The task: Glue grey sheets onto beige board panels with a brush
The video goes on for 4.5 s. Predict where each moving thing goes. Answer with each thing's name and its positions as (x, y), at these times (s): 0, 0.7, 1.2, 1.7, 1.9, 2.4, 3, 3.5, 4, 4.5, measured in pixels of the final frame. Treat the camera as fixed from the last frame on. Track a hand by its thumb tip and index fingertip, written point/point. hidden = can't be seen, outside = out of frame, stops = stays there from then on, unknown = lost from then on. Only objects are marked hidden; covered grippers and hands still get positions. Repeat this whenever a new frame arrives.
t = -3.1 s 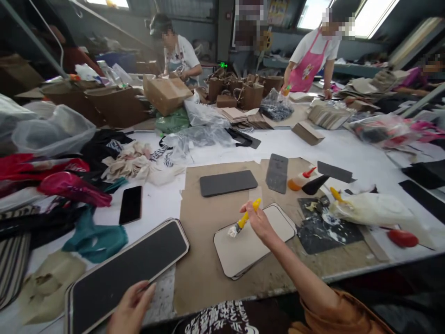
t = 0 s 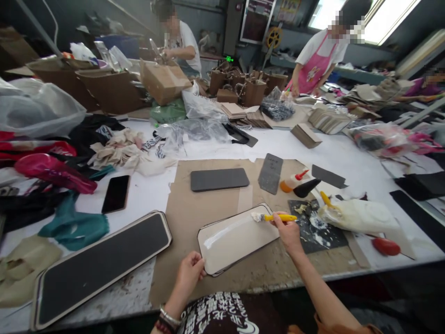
yellow glue brush: (277, 218) (242, 257) (258, 250) (242, 230) (276, 223) (247, 229) (240, 264) (290, 236) (271, 229) (264, 220)
right hand: (273, 213)/(273, 216) (242, 257)/(239, 257) (256, 248)/(255, 246) (240, 229)/(239, 229) (274, 221)/(273, 222) (244, 228)/(242, 228) (239, 262)/(234, 263) (289, 235)/(287, 235) (268, 229)/(265, 228) (264, 218)/(261, 218)

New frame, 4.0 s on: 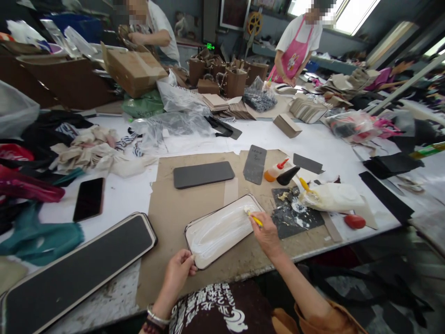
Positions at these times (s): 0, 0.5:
yellow glue brush: (254, 218) (248, 210)
right hand: (251, 219)/(249, 217) (247, 209)/(245, 209)

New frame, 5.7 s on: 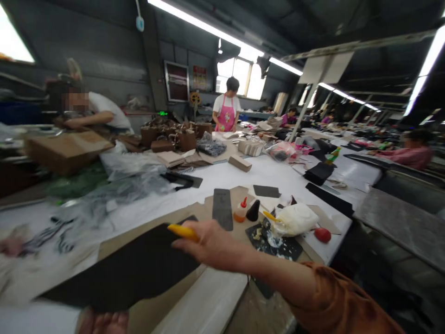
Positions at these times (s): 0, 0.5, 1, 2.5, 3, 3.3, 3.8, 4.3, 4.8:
yellow glue brush: (184, 232) (256, 277) (234, 258) (233, 259) (239, 259) (243, 261) (242, 263) (243, 284) outside
beige board panel: (207, 302) (207, 302) (206, 316) (204, 320) (207, 316) (205, 320) (199, 331) outside outside
grey sheet: (129, 271) outside (207, 318) (204, 319) (206, 314) (205, 319) (198, 330) outside outside
right hand: (173, 248)/(175, 246) (250, 286)/(247, 285) (235, 264)/(235, 265) (233, 264)/(235, 264) (238, 266)/(241, 266) (239, 268)/(240, 269) (237, 272)/(240, 274) (238, 296)/(239, 303) (237, 330)/(224, 322)

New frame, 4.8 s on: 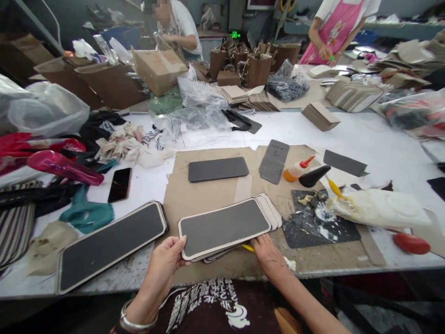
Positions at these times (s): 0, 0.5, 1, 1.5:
yellow glue brush: (259, 251) (259, 250) (257, 249) (263, 219)
beige board panel: (224, 228) (217, 237) (199, 246) (212, 238)
grey sheet: (224, 228) (217, 237) (199, 246) (212, 238)
left hand: (190, 236)/(185, 245) (179, 250)/(176, 259) (163, 262)/(161, 270) (174, 244)/(173, 252)
right hand: (255, 245)/(247, 236) (258, 244)/(249, 238) (262, 245)/(249, 232) (262, 224)/(260, 224)

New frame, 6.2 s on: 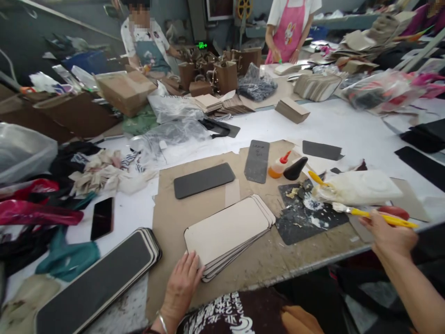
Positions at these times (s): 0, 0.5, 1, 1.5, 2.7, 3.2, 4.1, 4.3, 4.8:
yellow glue brush: hidden (217, 235) (262, 214) (215, 255) (236, 226) (230, 251) (244, 237) (278, 221) (237, 173)
left hand: (200, 268)/(200, 257) (197, 271)/(201, 262) (197, 270)/(202, 261) (194, 272)/(196, 262) (193, 249)/(191, 255) (192, 250)/(192, 255) (194, 250)/(194, 255) (194, 250)/(195, 254) (187, 242)/(190, 248)

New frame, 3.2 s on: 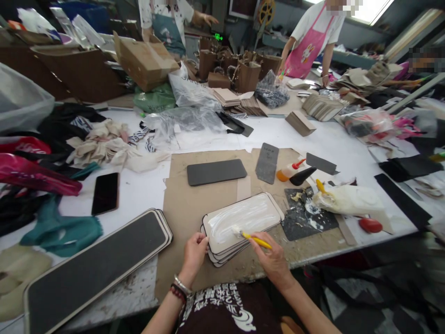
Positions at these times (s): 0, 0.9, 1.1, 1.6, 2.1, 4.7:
yellow glue brush: (254, 238) (265, 228) (292, 218) (256, 171) (241, 174) hidden
left hand: (210, 236)/(207, 241) (210, 237)/(207, 242) (210, 236)/(207, 241) (204, 228)/(204, 235) (208, 192)/(207, 190) (199, 174)/(205, 169)
right hand: (253, 241)/(249, 238) (264, 230)/(261, 228) (290, 218)/(288, 216) (253, 173)/(252, 175) (240, 178)/(239, 176) unknown

